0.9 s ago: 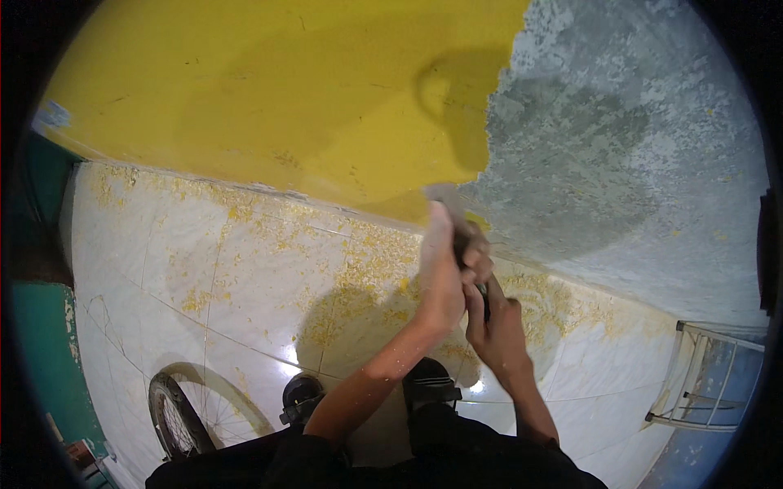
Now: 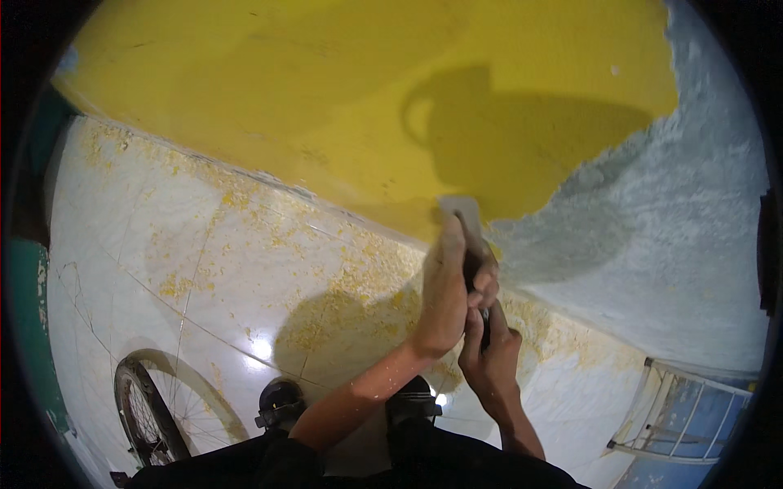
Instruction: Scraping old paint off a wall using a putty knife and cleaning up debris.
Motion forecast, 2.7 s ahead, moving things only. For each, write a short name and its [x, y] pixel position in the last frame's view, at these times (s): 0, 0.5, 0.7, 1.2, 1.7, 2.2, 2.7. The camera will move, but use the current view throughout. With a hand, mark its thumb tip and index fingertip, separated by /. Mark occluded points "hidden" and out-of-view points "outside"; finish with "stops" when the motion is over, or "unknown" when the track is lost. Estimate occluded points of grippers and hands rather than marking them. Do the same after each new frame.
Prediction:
putty knife with black handle: [471, 259] [506, 276] [504, 280] [506, 282] [490, 278] [502, 282] [514, 286]
left hand: [449, 221]/[483, 260] [489, 240]/[516, 279] [487, 239]/[514, 277] [482, 233]/[503, 270] [474, 239]/[496, 272] [491, 244]/[508, 275] [494, 243]/[522, 275]
right hand: [472, 316]/[476, 305] [498, 334]/[501, 319] [498, 327]/[501, 318] [492, 325]/[493, 318] [481, 325]/[482, 316] [485, 326]/[483, 321] [499, 332]/[501, 327]

